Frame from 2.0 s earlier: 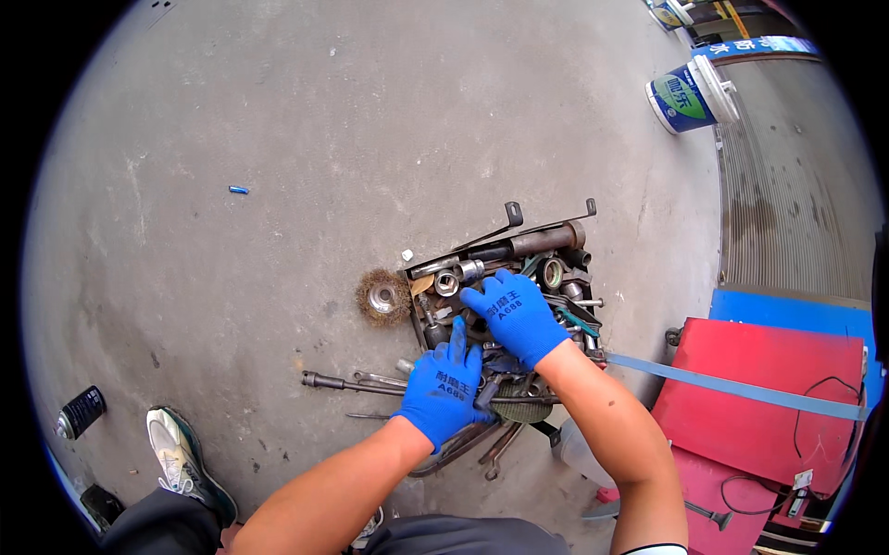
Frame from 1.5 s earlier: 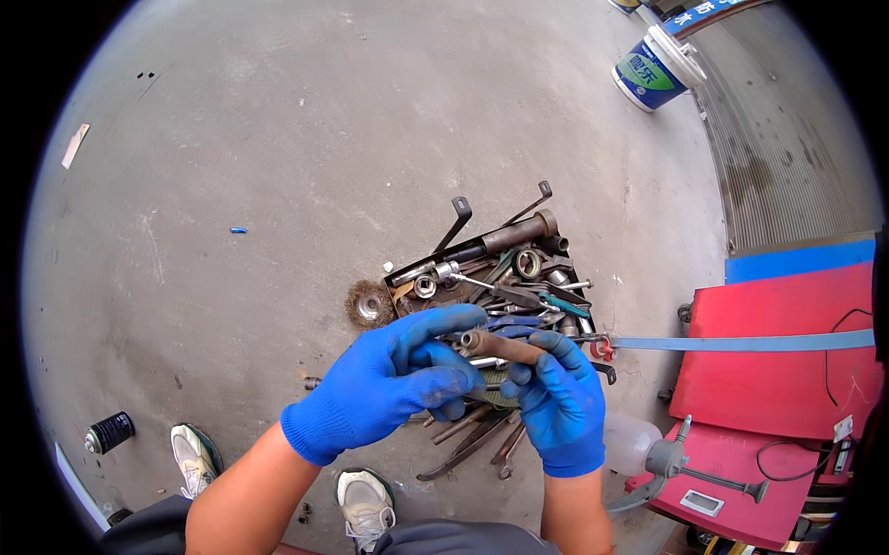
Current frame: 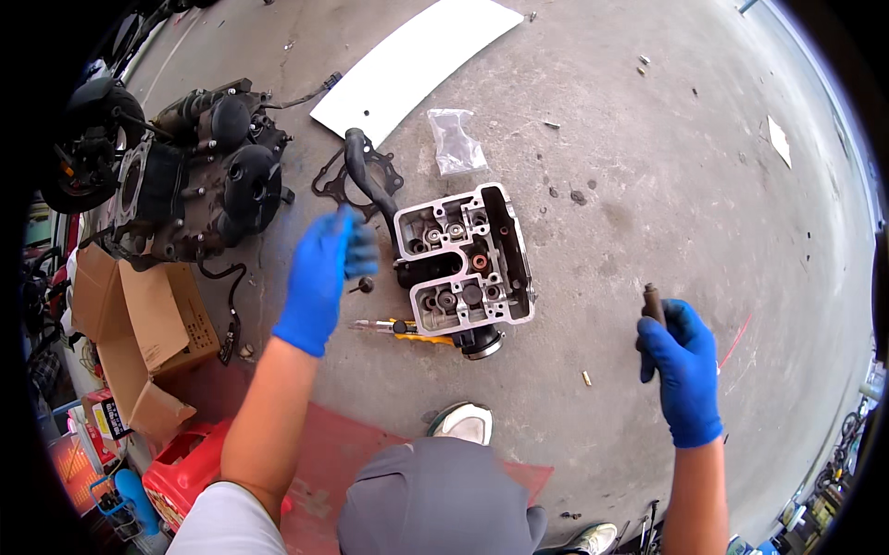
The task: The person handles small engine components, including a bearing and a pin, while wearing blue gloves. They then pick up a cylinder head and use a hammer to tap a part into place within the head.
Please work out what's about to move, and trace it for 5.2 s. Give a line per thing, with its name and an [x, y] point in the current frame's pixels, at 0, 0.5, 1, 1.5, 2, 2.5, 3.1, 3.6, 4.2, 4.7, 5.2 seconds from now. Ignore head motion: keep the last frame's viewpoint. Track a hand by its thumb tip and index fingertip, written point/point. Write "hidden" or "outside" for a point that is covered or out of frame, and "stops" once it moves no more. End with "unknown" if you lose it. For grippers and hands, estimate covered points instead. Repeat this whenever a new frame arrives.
rusty cylindrical metal tool: [654, 311] [544, 270] [547, 267] [549, 265] [555, 301] [574, 331] [534, 368] [533, 365] [536, 366] [520, 364] [494, 360]
engine cylinder head with black hose: [463, 262] [463, 268] [471, 270] [476, 265] [491, 296] [506, 307] [511, 304] [514, 302] [511, 301] [507, 301] [500, 307]
left hand: [340, 211]/[361, 216] [397, 292]/[414, 306] [416, 273]/[422, 266] [420, 258]/[436, 248] [424, 281]/[421, 260] [451, 292]/[432, 269] [469, 293]/[443, 271] [473, 296]/[445, 274] [476, 299]/[443, 277] [466, 301]/[438, 280] [431, 285]/[431, 280]
right hand: [650, 322]/[649, 313] [512, 269]/[533, 265] [522, 269]/[533, 269] [523, 265]/[533, 265] [531, 302]/[536, 299] [572, 342]/[573, 318] [526, 376]/[526, 345] [528, 372]/[527, 346] [530, 371]/[530, 351] [515, 367]/[520, 357] [485, 360]/[500, 361]

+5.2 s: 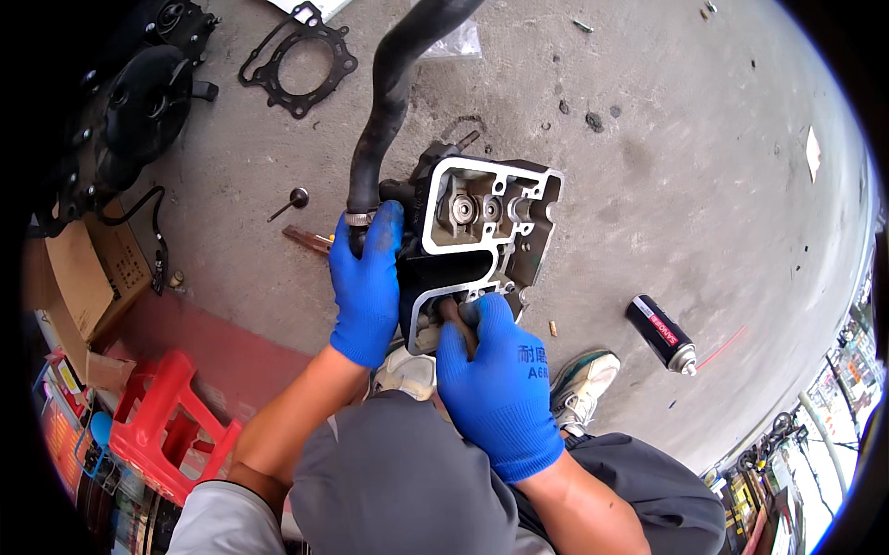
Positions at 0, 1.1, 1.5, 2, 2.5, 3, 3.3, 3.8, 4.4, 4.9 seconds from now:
rusty cylindrical metal tool: [461, 327] [426, 295] [426, 266] [435, 274] [443, 280] [443, 280] [443, 281] [448, 313] [651, 358] [558, 277]
engine cylinder head with black hose: [478, 255] [466, 233] [468, 217] [481, 226] [482, 235] [478, 240] [484, 233] [480, 230] [473, 200] [450, 199]
left hand: [389, 208]/[391, 196] [377, 187]/[394, 189] [385, 171]/[414, 175] [409, 175]/[422, 189] [409, 181]/[422, 200] [402, 184]/[418, 198] [408, 176]/[423, 192] [402, 172]/[424, 190] [392, 150]/[430, 171] [364, 124]/[393, 147]
right hand: [450, 326]/[468, 330] [427, 290]/[442, 291] [431, 278]/[446, 269] [432, 275]/[452, 276] [437, 279]/[458, 286] [433, 287]/[449, 289] [441, 278]/[463, 278] [436, 322]/[462, 319] [665, 396]/[649, 326] [561, 263]/[540, 252]

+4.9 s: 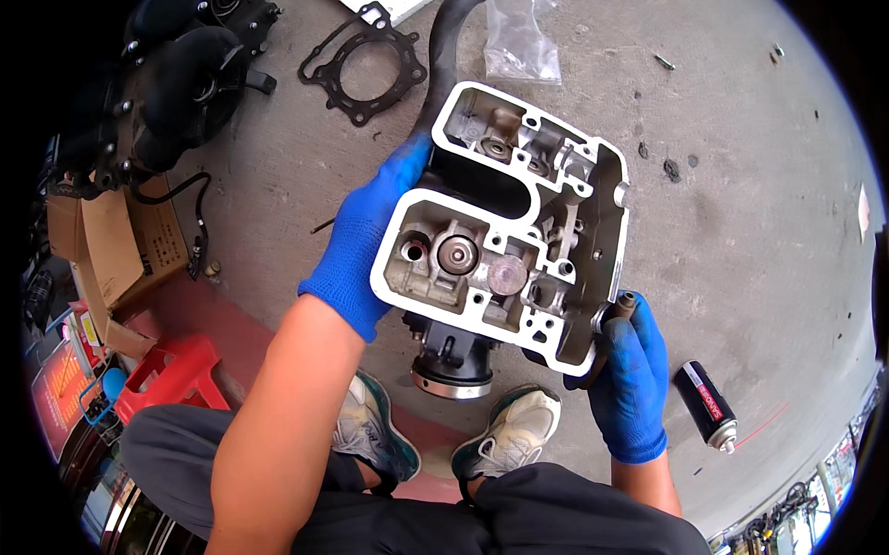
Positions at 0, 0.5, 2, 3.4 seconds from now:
rusty cylindrical metal tool: [611, 333] [632, 307] [643, 298] [567, 258]
engine cylinder head with black hose: [506, 233] [529, 228] [526, 214] [524, 200]
left hand: [419, 138]/[450, 168] [436, 124]/[453, 172] [439, 106]/[462, 158] [445, 115]/[456, 174]
right hand: [617, 319]/[595, 302] [623, 313]/[601, 275] [659, 295]/[687, 210] [596, 263]/[617, 207]

